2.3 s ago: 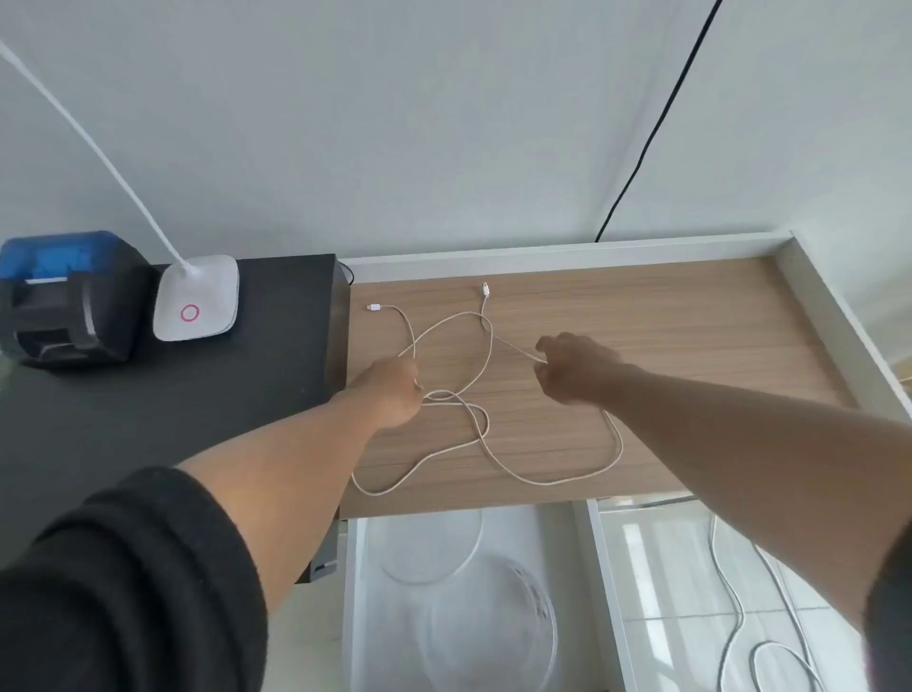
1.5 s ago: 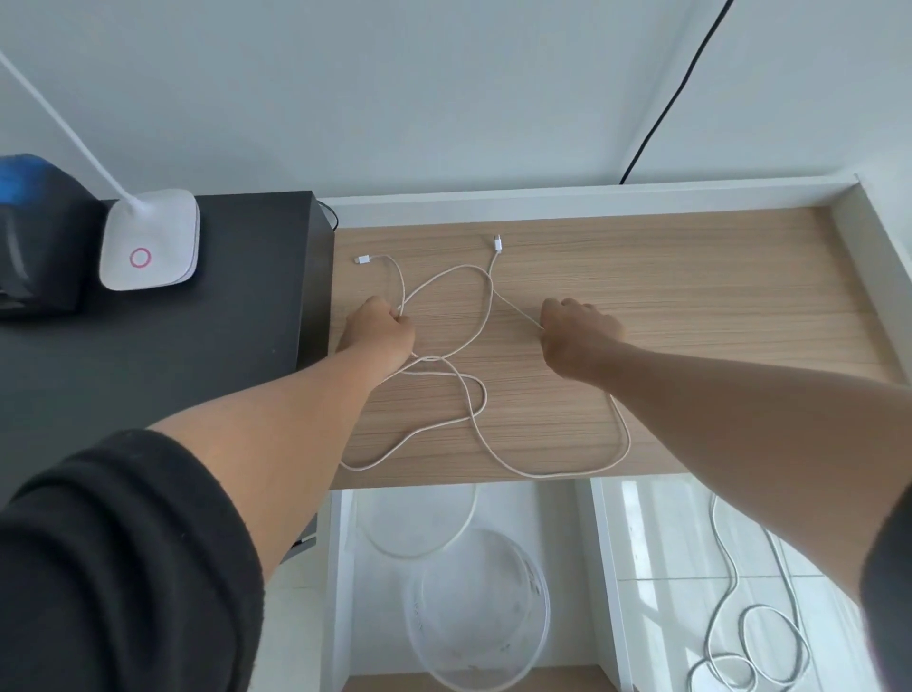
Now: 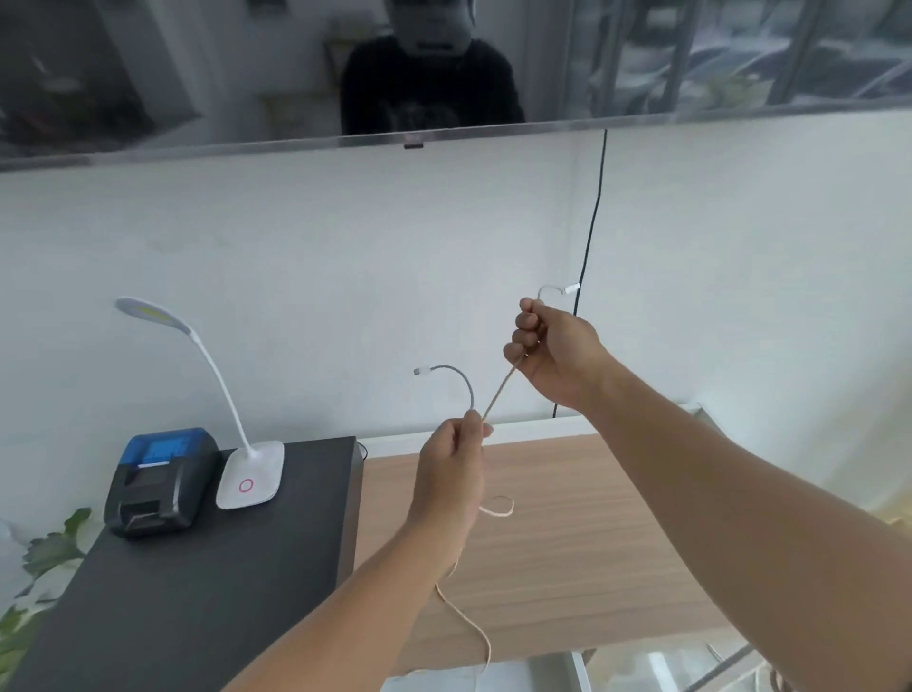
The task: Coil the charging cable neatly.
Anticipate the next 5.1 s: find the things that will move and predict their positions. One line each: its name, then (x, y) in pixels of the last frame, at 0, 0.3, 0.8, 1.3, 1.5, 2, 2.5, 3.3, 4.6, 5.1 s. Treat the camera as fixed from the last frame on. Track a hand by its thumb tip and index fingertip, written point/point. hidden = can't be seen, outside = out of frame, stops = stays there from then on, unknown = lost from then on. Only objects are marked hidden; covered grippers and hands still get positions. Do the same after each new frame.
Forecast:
white charging cable: (487, 471) (489, 451) (518, 430) (522, 395) (444, 454) (437, 398) (468, 383) (408, 429) (491, 403) (429, 446)
left hand: (470, 412)/(491, 436) (478, 464)/(487, 492) (511, 431)/(536, 459) (502, 403)/(488, 457) (476, 343)/(471, 379) (464, 231)/(462, 286) (437, 375)/(445, 441) (409, 304)/(396, 354) (421, 477)/(415, 549) (447, 310)/(425, 354)
right hand: (527, 312)/(521, 310) (559, 288)/(554, 284) (580, 220)/(575, 228) (606, 128)/(638, 165) (502, 276)/(511, 360) (441, 408)/(391, 454) (548, 298)/(482, 278) (456, 369)/(417, 430) (530, 243)/(520, 245) (408, 416)/(393, 479)

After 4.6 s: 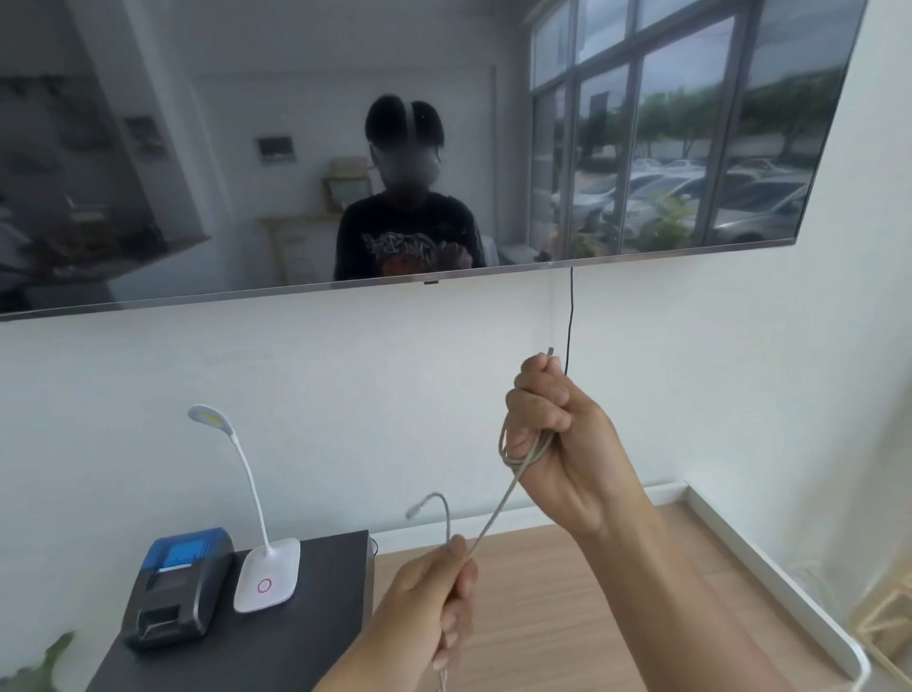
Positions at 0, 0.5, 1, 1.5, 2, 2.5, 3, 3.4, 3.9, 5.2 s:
white charging cable: (516, 471) (475, 504) (541, 513) (535, 495) (515, 580) (550, 508) (567, 503) (507, 578) (524, 601) (476, 572)
left hand: (465, 535)/(465, 596) (474, 405)/(463, 439) (483, 397)/(484, 449) (446, 545)/(455, 607) (468, 389)/(471, 439) (515, 480)/(532, 524) (470, 528)/(479, 601) (478, 486)/(466, 529) (472, 460)/(475, 510) (433, 473)/(430, 510)
right hand: (532, 359)/(528, 362) (467, 477)/(463, 520) (538, 445)/(489, 451) (570, 382)/(551, 401) (496, 476)/(428, 497) (570, 435)/(519, 419) (585, 415)/(576, 428) (472, 518)/(451, 564) (487, 526)/(467, 555) (444, 526)/(418, 561)

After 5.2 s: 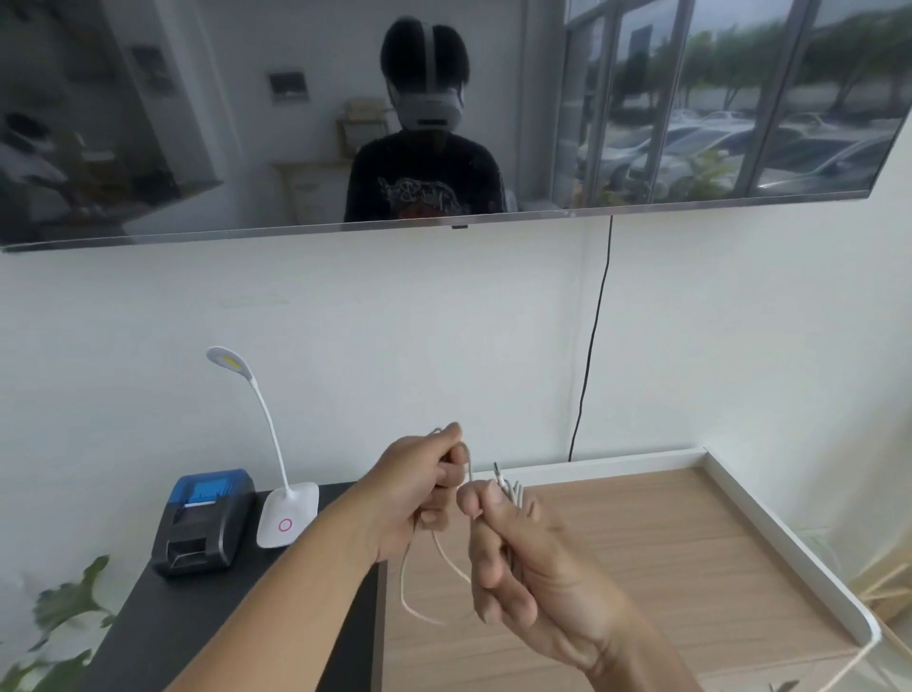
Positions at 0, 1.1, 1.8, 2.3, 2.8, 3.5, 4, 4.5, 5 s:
white charging cable: (509, 528) (563, 502) (527, 591) (578, 521) (514, 628) (530, 623) (551, 533) (512, 611) (530, 594)
left hand: (462, 426)/(459, 463) (480, 557)/(477, 610) (518, 432)/(491, 481) (509, 556)/(507, 617) (490, 489)/(485, 533) (496, 401)/(520, 449) (445, 567)/(480, 607) (459, 461)/(470, 518) (541, 485)/(528, 484)
right hand: (480, 481)/(451, 514) (574, 411)/(564, 420) (508, 511)/(445, 559) (579, 427)/(539, 441) (459, 565)/(436, 622) (485, 546)/(446, 560) (538, 462)/(501, 452) (468, 545)/(424, 573) (505, 519)/(452, 508)

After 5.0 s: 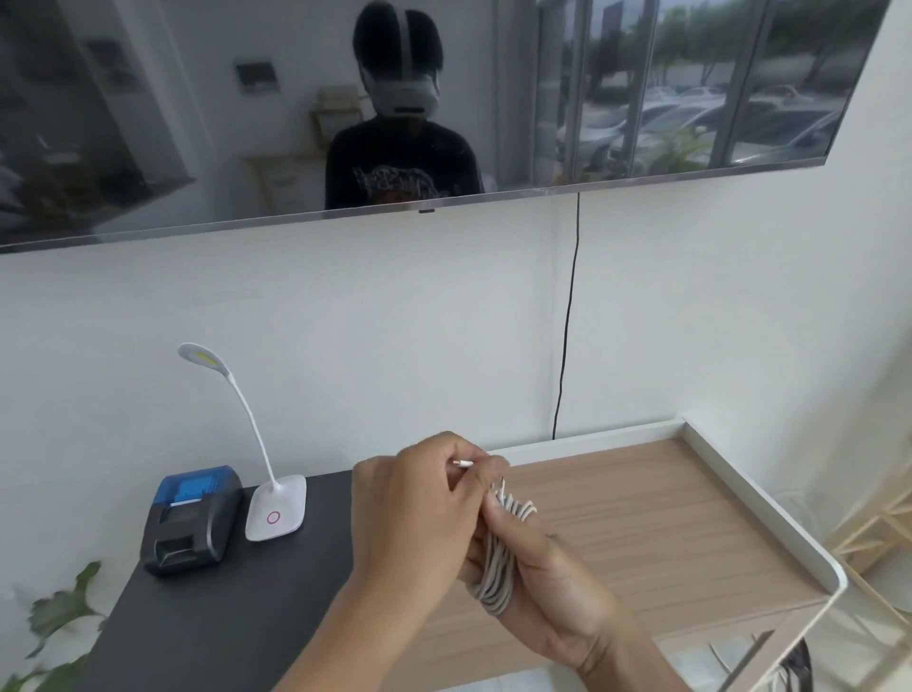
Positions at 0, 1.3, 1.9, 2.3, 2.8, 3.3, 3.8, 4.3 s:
white charging cable: (497, 559) (482, 539) (456, 541) (449, 542) (449, 584) (466, 612) (494, 623) (480, 607)
left hand: (504, 455)/(493, 456) (489, 561)/(466, 569) (446, 541)/(432, 543) (424, 584)/(425, 563) (395, 535)/(399, 530) (442, 547)/(479, 560) (469, 557)/(498, 570) (456, 555)/(465, 559)
right hand: (473, 491)/(423, 485) (461, 499)/(421, 493) (426, 537)/(396, 569) (411, 530)/(402, 577) (430, 537)/(387, 555) (442, 553)/(415, 595) (473, 555)/(471, 600) (487, 546)/(473, 600)

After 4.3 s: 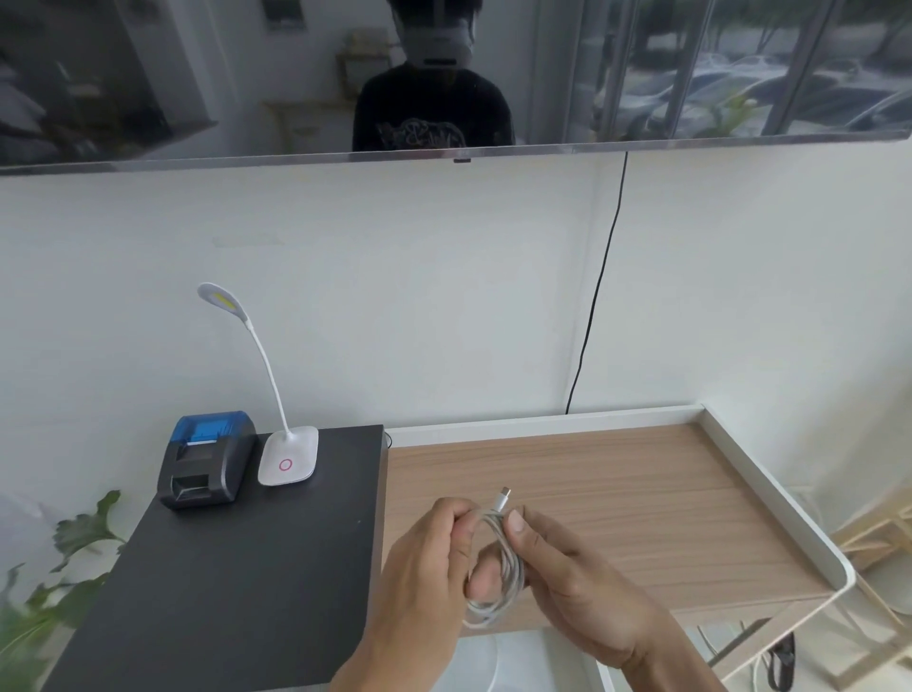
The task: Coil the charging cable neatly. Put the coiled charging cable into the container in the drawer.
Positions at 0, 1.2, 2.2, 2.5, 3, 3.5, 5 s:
white charging cable: (494, 571) (501, 562) (471, 550) (469, 586) (491, 613) (495, 651) outside
left hand: (474, 518)/(481, 523) (466, 505)/(499, 461) (444, 511)/(470, 518) (445, 546)/(459, 532) (466, 556)/(465, 531) (458, 589)/(474, 609) outside
right hand: (506, 512)/(485, 563) (480, 539)/(489, 493) (506, 527)/(498, 537) (499, 560)/(497, 574) (489, 585)/(477, 568) (501, 608)/(489, 639) outside

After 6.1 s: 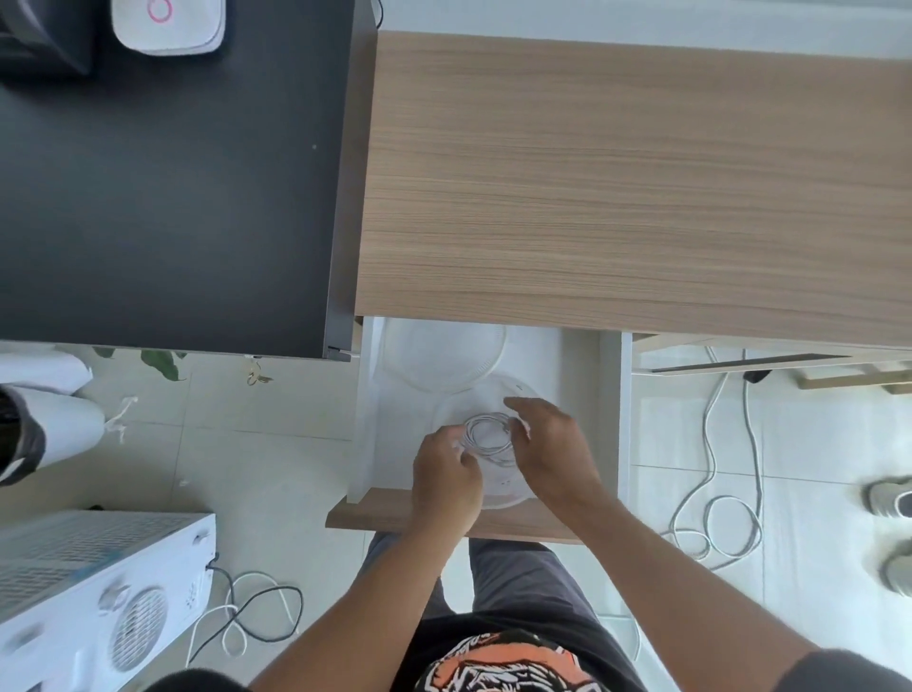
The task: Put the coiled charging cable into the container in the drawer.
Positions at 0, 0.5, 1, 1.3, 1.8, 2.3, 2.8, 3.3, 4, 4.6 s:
white charging cable: (490, 438) (506, 424) stops
clear round plastic lid: (443, 350) (443, 350) (450, 352) (489, 405) (496, 400) (510, 412) (509, 413) (506, 410) (508, 407) (516, 413)
clear round plastic container: (492, 441) (492, 441) (492, 441) (492, 441) (497, 412) (510, 417) (510, 418) (507, 414) (509, 410) (518, 416)
left hand: (463, 449)/(466, 426) (398, 392)/(410, 410) (416, 380)/(404, 378) (437, 435)/(423, 430) (438, 417)/(430, 417) (434, 416)/(436, 417) (446, 412)/(421, 402) (456, 417)/(444, 419) (457, 415)/(455, 429) (486, 385)/(462, 338)
right hand: (522, 423)/(511, 406) (569, 406)/(557, 399) (514, 344)/(510, 350) (547, 427)/(556, 426) (546, 435)/(556, 442) (574, 437)/(566, 446) (563, 428)/(572, 413) (550, 428)/(560, 443) (548, 423)/(562, 420) (505, 476)/(576, 411)

